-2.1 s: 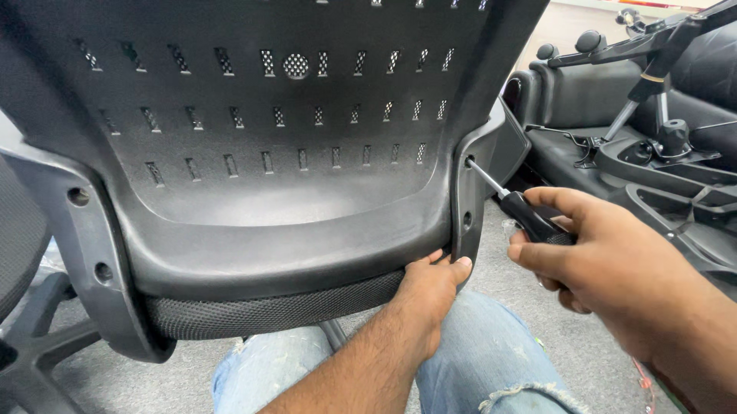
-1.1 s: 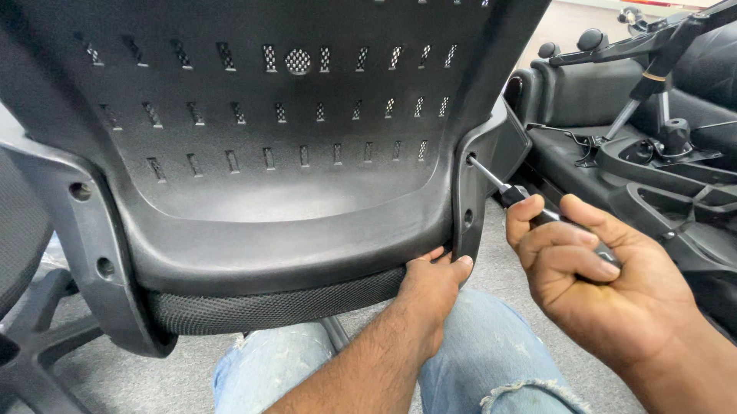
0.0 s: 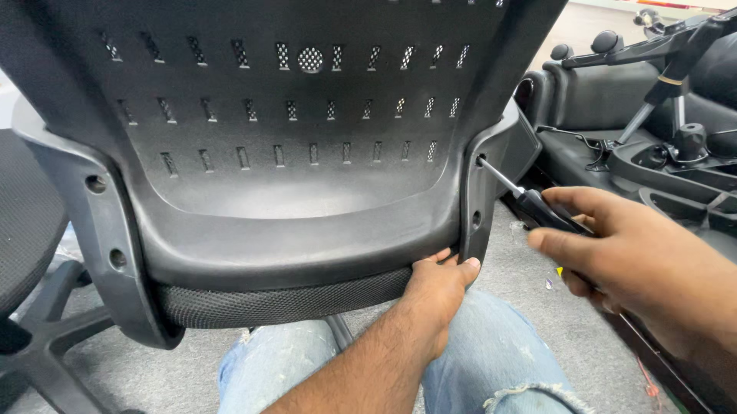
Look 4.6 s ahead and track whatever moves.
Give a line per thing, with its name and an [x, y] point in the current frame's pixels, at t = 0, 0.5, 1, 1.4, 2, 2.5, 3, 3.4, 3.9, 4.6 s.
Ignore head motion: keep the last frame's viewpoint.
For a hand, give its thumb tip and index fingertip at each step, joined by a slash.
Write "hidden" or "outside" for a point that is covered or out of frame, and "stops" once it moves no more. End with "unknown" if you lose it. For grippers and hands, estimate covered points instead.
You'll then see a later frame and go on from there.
black-handled screwdriver: [539, 213] [542, 213] [535, 218] [544, 219] [549, 210] [531, 216] [540, 214] [530, 208] [538, 212] [520, 215]
right hand: [544, 234]/[554, 223] [570, 206]/[534, 217] [525, 251]/[526, 218] [543, 243]/[529, 226] [561, 213]/[532, 202] [534, 261]/[544, 221] [571, 207]/[531, 203] [517, 263]/[537, 190] [543, 240]/[526, 197] [508, 268]/[541, 209]

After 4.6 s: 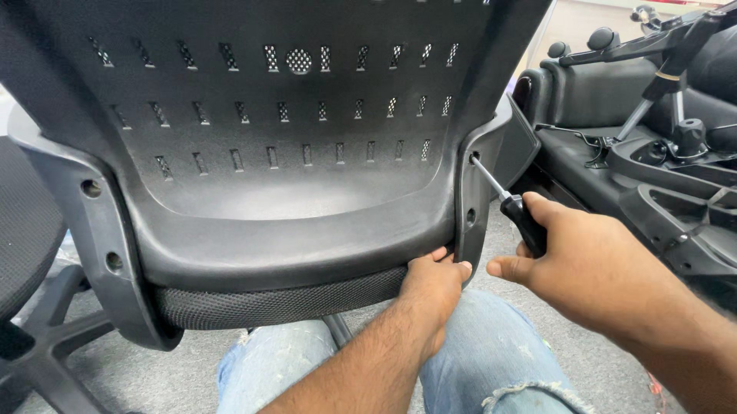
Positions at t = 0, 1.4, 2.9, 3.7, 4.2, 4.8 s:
black-handled screwdriver: [517, 214] [514, 212] [504, 221] [510, 221] [493, 248] [193, 284]
black office chair with perforated backrest: [288, 168] [289, 166] [293, 168] [289, 171] [342, 142] [342, 142]
small brass screw: [473, 158] [471, 161] [470, 162] [464, 169] [545, 149] [545, 149]
left hand: [468, 267]/[444, 253] [463, 271]/[441, 257] [465, 272]/[443, 259] [460, 279]/[439, 264] [415, 289]/[413, 281] [134, 288]/[157, 282]
right hand: [506, 267]/[538, 208] [498, 270]/[519, 194] [479, 287]/[503, 243] [536, 248]/[496, 226] [486, 284]/[469, 260] [190, 319]/[197, 325]

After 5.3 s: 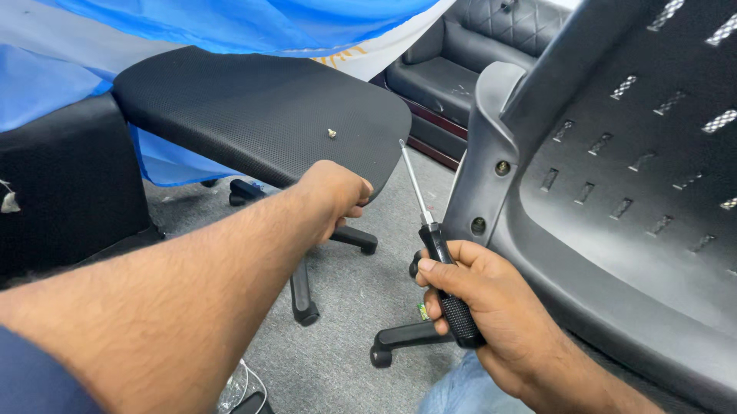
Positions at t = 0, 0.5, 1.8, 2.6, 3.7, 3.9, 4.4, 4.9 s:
black-handled screwdriver: [435, 241] [428, 263] outside outside outside outside outside outside
black office chair with perforated backrest: [622, 213] [622, 213] [622, 213] [565, 220] [576, 227] stops
small brass screw: [332, 133] [332, 133] hidden hidden hidden outside hidden hidden
left hand: [366, 192]/[367, 195] [323, 153]/[332, 143] outside outside outside outside outside outside
right hand: [424, 258]/[422, 267] [412, 280]/[414, 284] outside outside outside outside outside outside

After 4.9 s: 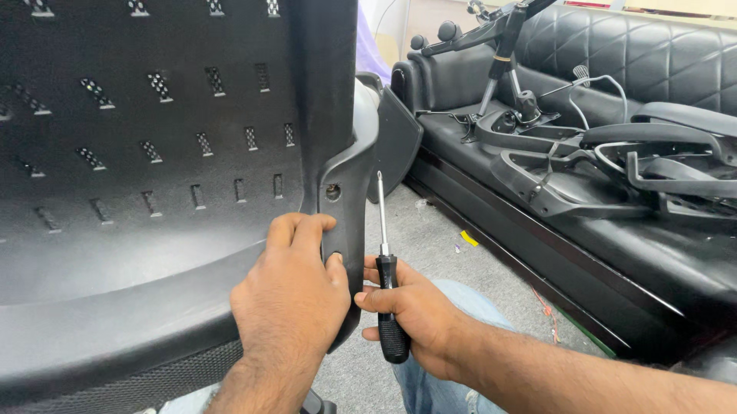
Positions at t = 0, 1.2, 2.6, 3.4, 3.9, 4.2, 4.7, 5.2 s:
black-handled screwdriver: [387, 269] [395, 267] [419, 294] [405, 283] [375, 281] [373, 281] [377, 279] [376, 273]
black office chair with perforated backrest: [173, 207] [174, 214] [109, 223] [71, 209] [71, 214] [77, 211] stops
small brass screw: hidden [318, 261] [318, 261] [318, 261] [318, 261] [318, 261] [290, 263] [291, 260]
left hand: [338, 262]/[325, 220] [356, 267]/[335, 224] [196, 309]/[220, 303] [177, 278]/[204, 284] [176, 283]/[210, 285] [185, 288]/[218, 288] [183, 284]/[213, 287] [184, 287]/[219, 287]
right hand: [357, 293]/[357, 266] [382, 324]/[401, 255] [436, 341]/[435, 288] [422, 318]/[412, 284] [389, 312]/[378, 282] [385, 311]/[378, 281] [393, 309]/[383, 280] [402, 283]/[397, 289]

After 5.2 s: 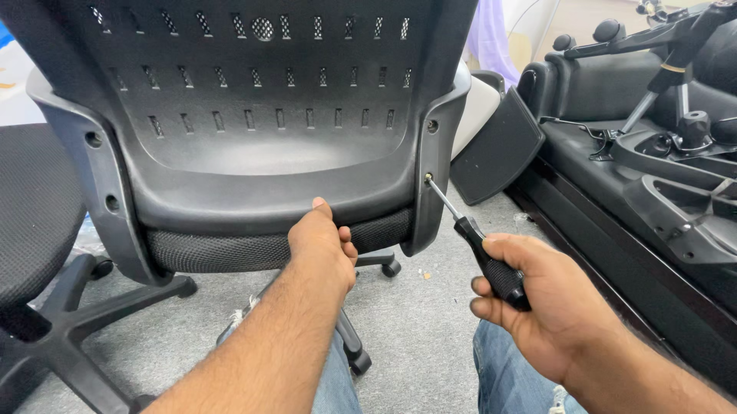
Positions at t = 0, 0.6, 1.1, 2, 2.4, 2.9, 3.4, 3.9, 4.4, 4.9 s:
black-handled screwdriver: [473, 236] [477, 248] [486, 249] [488, 242] [479, 242] [474, 240] [478, 239] [479, 241] [492, 226] [479, 229]
left hand: [318, 205]/[340, 214] [329, 213]/[337, 221] [356, 228]/[359, 238] [420, 209]/[421, 220] [347, 187]/[363, 209] [342, 189]/[357, 207] [315, 199]/[374, 224] [317, 193]/[361, 218] [321, 189]/[371, 218] [323, 193]/[370, 220]
right hand: [497, 249]/[488, 256] [499, 264]/[489, 273] [524, 264]/[485, 272] [527, 249]/[477, 255] [475, 288]/[487, 244] [466, 265]/[480, 244] [473, 259]/[475, 245] [477, 282]/[489, 261] [523, 223]/[502, 239] [489, 264]/[503, 241]

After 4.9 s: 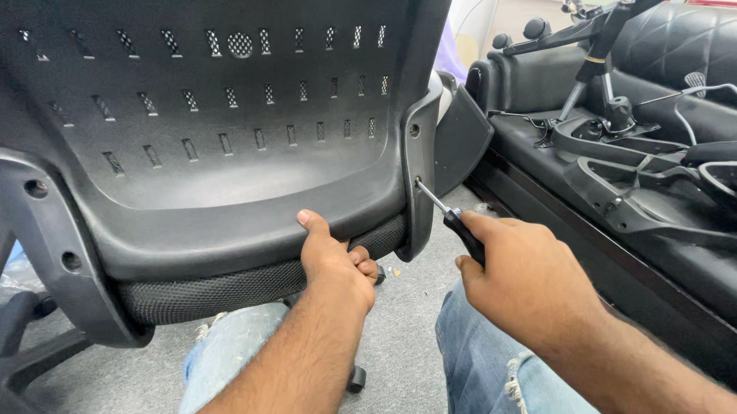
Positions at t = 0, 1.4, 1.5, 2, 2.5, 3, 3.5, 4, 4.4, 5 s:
black-handled screwdriver: [458, 224] [464, 225] [461, 227] [454, 230] [458, 220] [462, 218] [464, 220] [483, 208] [469, 214] [460, 218]
right hand: [472, 257]/[481, 233] [474, 274]/[475, 220] [478, 282]/[460, 212] [459, 236]/[459, 226] [463, 259]/[473, 218] [466, 214]/[460, 203] [469, 268]/[471, 204] [509, 202]/[480, 211] [482, 208]/[484, 213] [465, 246]/[467, 215]

